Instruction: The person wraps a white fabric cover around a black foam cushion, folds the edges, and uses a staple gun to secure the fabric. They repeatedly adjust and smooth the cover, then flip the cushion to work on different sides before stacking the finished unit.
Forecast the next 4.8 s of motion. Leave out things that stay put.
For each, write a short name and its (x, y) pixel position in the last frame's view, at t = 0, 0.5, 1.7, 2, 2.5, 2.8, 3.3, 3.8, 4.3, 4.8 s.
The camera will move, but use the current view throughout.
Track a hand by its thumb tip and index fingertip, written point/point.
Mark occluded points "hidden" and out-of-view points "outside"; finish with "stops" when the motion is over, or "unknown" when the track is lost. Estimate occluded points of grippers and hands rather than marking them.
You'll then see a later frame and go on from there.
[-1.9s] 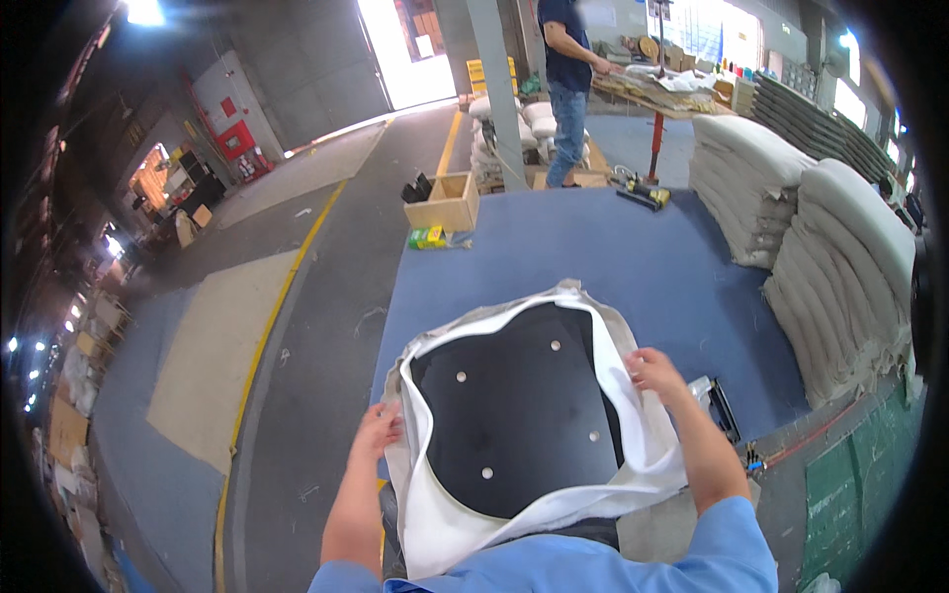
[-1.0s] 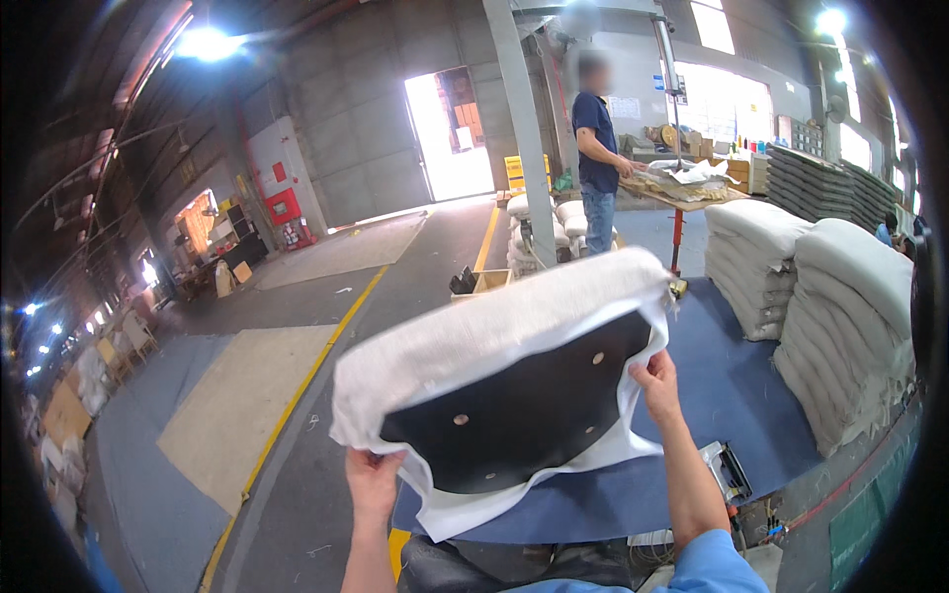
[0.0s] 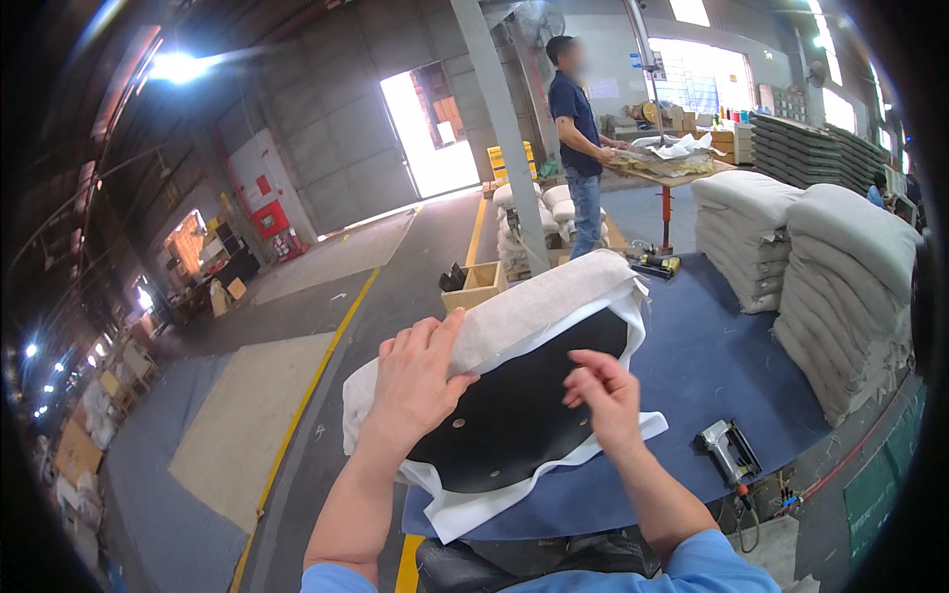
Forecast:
seat cushion with black base and white fabric cover: (507, 391) (503, 399) (501, 387) (499, 388) (490, 390) (504, 388) (537, 375) (496, 386) (495, 390) (488, 393)
silver pneumatic staple gun: (730, 454) (730, 454) (730, 454) (730, 454) (730, 454) (730, 454) (730, 454) (727, 446) (629, 400) (528, 378)
left hand: (469, 378)/(456, 312) (469, 375)/(466, 313) (498, 353)/(484, 300) (493, 357)/(478, 301) (486, 367)/(474, 299) (489, 349)/(481, 302) (475, 348)/(470, 311) (492, 347)/(477, 313) (498, 346)/(482, 309) (493, 355)/(479, 314)
right hand: (578, 374)/(573, 354) (520, 316)/(502, 344) (551, 306)/(549, 341) (549, 329)/(541, 355) (502, 341)/(507, 363) (509, 342)/(512, 361) (629, 361)/(637, 347) (727, 453)/(733, 440) (627, 423)/(631, 363) (521, 400)/(535, 341)

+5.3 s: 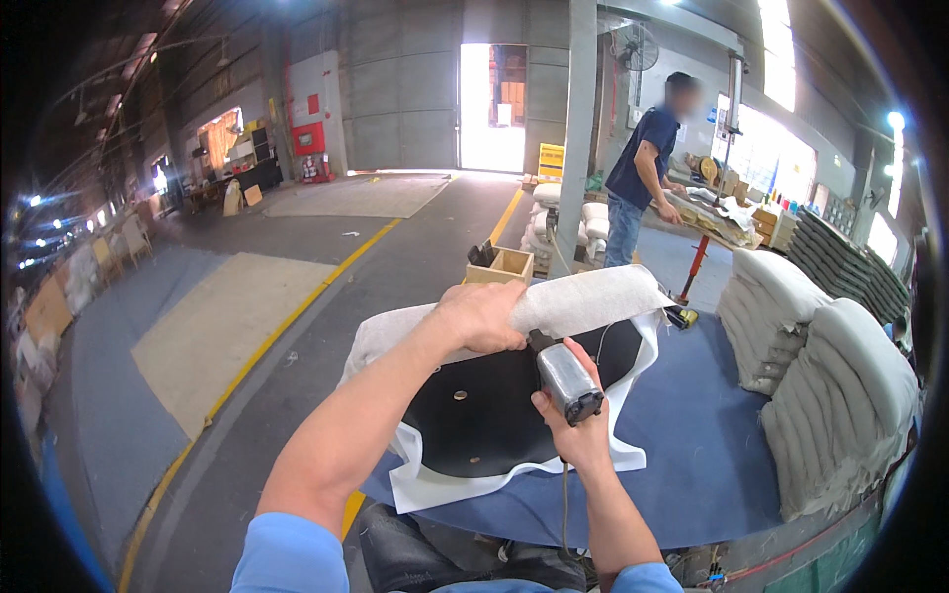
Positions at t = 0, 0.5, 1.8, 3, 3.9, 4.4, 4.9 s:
seat cushion with black base and white fabric cover: (501, 382) (486, 375) (604, 509) (470, 445) (465, 465) (469, 455) (472, 456)
silver pneumatic staple gun: (565, 382) (669, 482) hidden (645, 505) stops
left hand: (520, 345)/(516, 299) (480, 329)/(462, 292) (534, 474)/(512, 458) (426, 499)/(412, 498) (412, 518)/(402, 512) (377, 475)/(374, 475) (381, 468)/(391, 473)
right hand: (534, 401)/(564, 348) (665, 494)/(679, 459) (719, 497)/(702, 500) (537, 393)/(545, 363) (462, 571)/(436, 529) (444, 578)/(418, 561) (566, 401)/(574, 394)

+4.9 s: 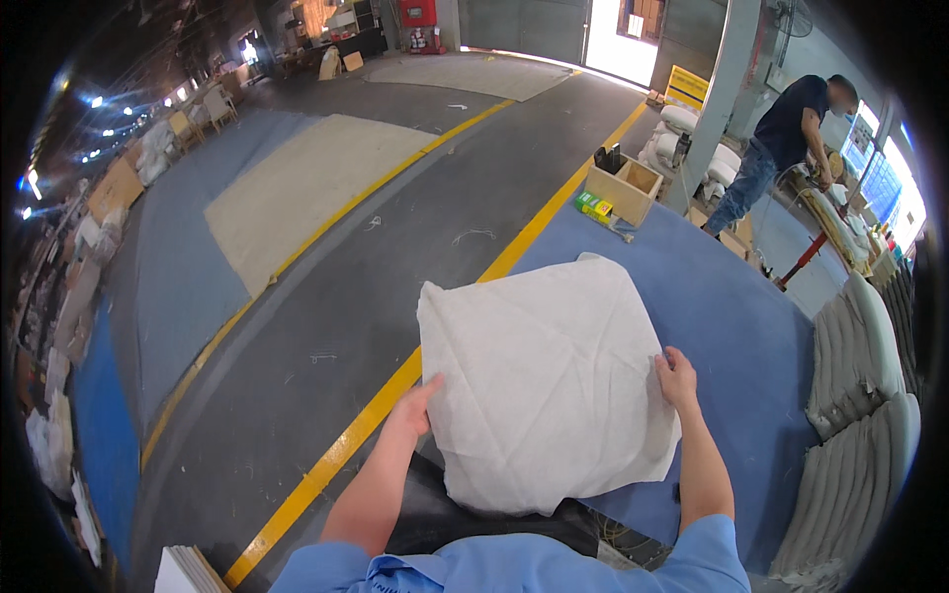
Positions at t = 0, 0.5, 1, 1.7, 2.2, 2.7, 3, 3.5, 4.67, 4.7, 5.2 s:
seat cushion with black base and white fabric cover: (546, 382) (531, 390) (537, 391) (542, 384) (528, 385) (511, 396) (518, 394) (523, 387) (502, 382) (501, 381) (509, 381)
left hand: (445, 373)/(454, 377) (428, 384)/(438, 385) (425, 379)/(434, 381) (444, 385)/(458, 392) (423, 389)/(433, 392) (409, 400)/(421, 402) (411, 397)/(422, 401) (424, 387)/(438, 392) (412, 403)/(424, 411) (413, 403)/(425, 411) (415, 400)/(432, 404)
right hand: (657, 353)/(666, 348) (624, 380)/(650, 356) (469, 486)/(454, 459) (431, 363)/(431, 345) (635, 337)/(651, 343) (478, 451)/(481, 400) (463, 491)/(460, 478) (461, 489)/(460, 474) (526, 414)/(524, 356) (516, 418)/(512, 359) (430, 423)/(419, 388)

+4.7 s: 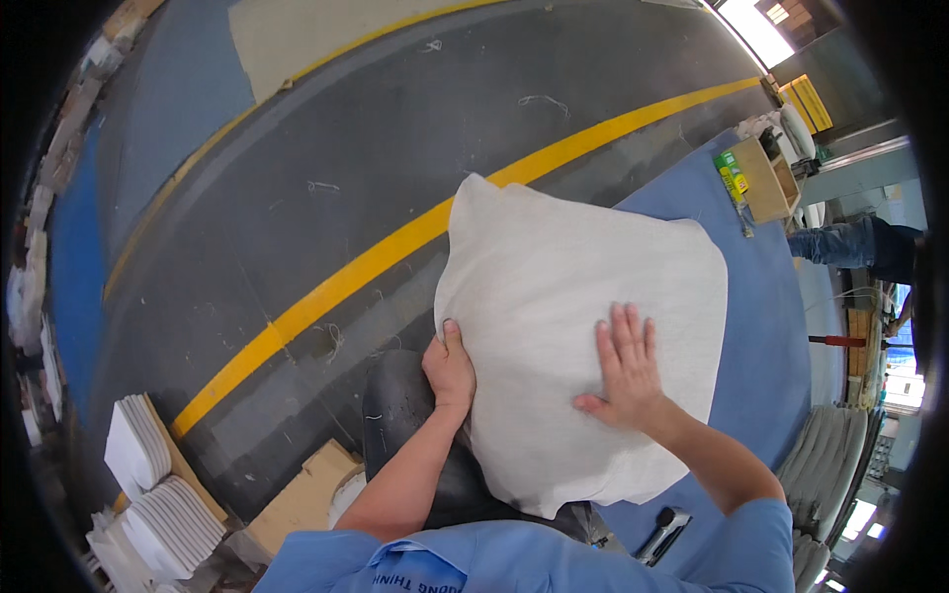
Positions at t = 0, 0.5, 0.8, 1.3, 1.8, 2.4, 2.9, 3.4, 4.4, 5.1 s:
left hand: (450, 319)/(458, 326) (452, 312)/(468, 317) (446, 301)/(459, 315) (455, 317)/(476, 330) (448, 317)/(468, 333) (443, 299)/(451, 305) (454, 303)/(467, 318) (454, 302)/(469, 313) (447, 310)/(468, 319) (451, 297)/(463, 307)
right hand: (579, 399)/(606, 324) (472, 367)/(471, 312) (532, 355)/(531, 293) (569, 339)/(603, 266) (469, 302)/(489, 284) (640, 395)/(668, 345) (499, 465)/(499, 401) (495, 457)/(479, 419) (469, 301)/(489, 281) (524, 458)/(557, 392)

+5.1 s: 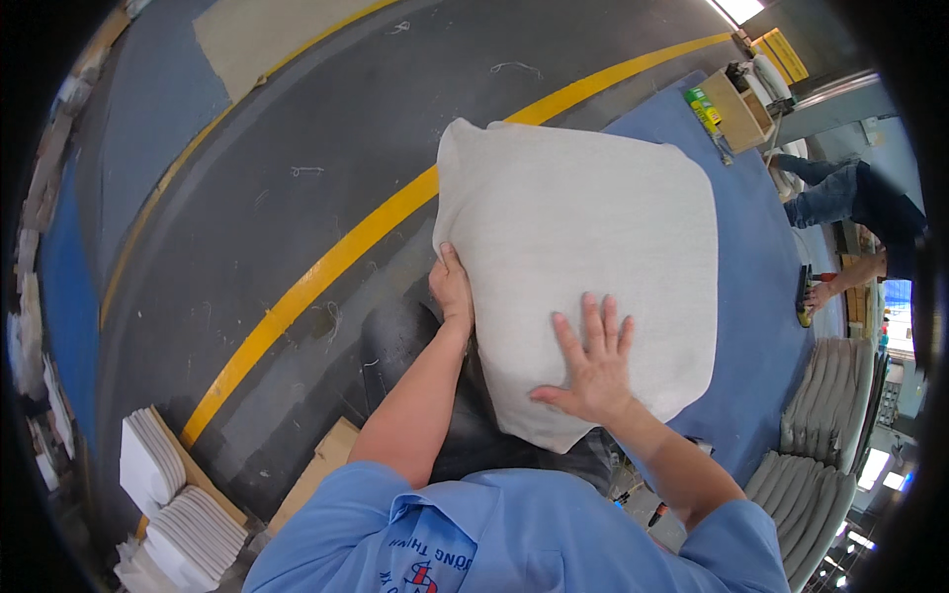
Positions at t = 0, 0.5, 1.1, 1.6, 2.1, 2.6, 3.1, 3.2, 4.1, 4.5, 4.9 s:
seat cushion with black base and white fabric cover: (578, 273) (583, 270) (570, 256) (582, 268) (580, 271) (580, 272) (577, 274) (582, 276) (589, 270) (572, 254) (746, 151)
left hand: (445, 240)/(458, 251) (446, 236)/(461, 251) (456, 246)/(476, 264) (448, 243)/(462, 256) (441, 237)/(455, 247) (442, 235)/(456, 247) (423, 237)/(439, 239) (449, 252)/(460, 257) (477, 260)/(486, 259) (431, 236)/(459, 236) unknown
right hand: (538, 389)/(562, 314) (484, 366)/(478, 298) (560, 304)/(587, 231) (459, 255)/(464, 221) (613, 346)/(645, 292) (489, 348)/(487, 271) (472, 299)/(469, 246) (473, 300)/(471, 247) (712, 261)/(712, 267) (705, 267)/(683, 273) (734, 240)/(696, 209)

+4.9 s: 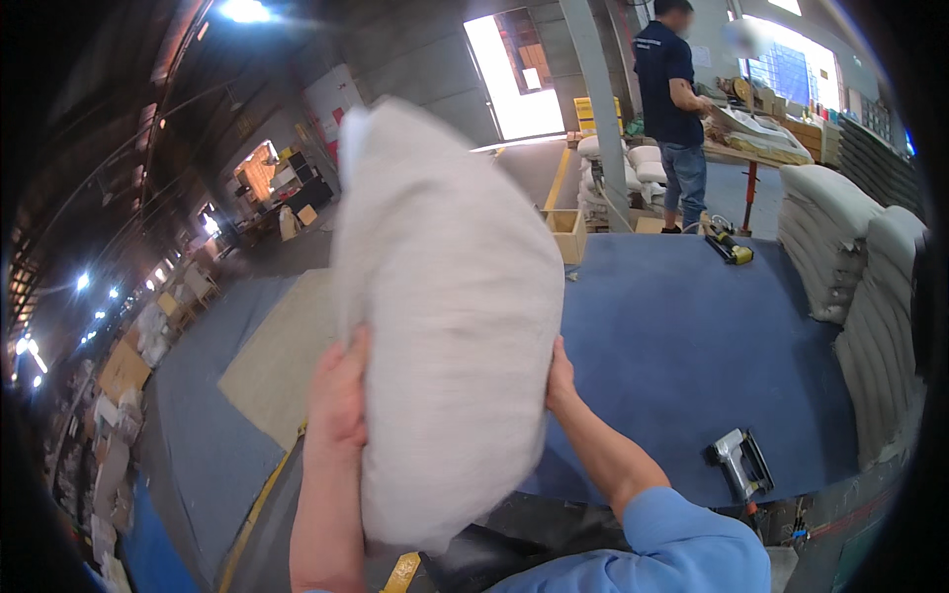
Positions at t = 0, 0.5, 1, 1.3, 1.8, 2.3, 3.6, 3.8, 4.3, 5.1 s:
seat cushion with black base and white fabric cover: (448, 329) (555, 415) (551, 420) (552, 420) (553, 420) (552, 420) (550, 424) (550, 425) (551, 422) (538, 424)
silver pneumatic staple gun: (740, 464) (740, 464) (740, 464) (740, 464) (740, 464) (740, 464) (624, 485) (620, 486) (617, 485) (746, 457)
left hand: (362, 324)/(385, 320) (606, 486)/(605, 485) (602, 486)/(605, 481) (602, 478)/(594, 481) (600, 487)/(590, 481) (594, 478)/(584, 480) (600, 472)/(594, 477) (600, 472)/(594, 478) (603, 471)/(595, 477) (465, 465)/(457, 454)
right hand: (559, 334)/(539, 343) (653, 456)/(623, 461) (618, 490)/(614, 473) (612, 486)/(614, 476) (607, 484)/(610, 474) (685, 430)/(688, 427) (620, 508)/(622, 470) (615, 511)/(618, 476) (613, 508)/(614, 469) (745, 455)/(752, 415)

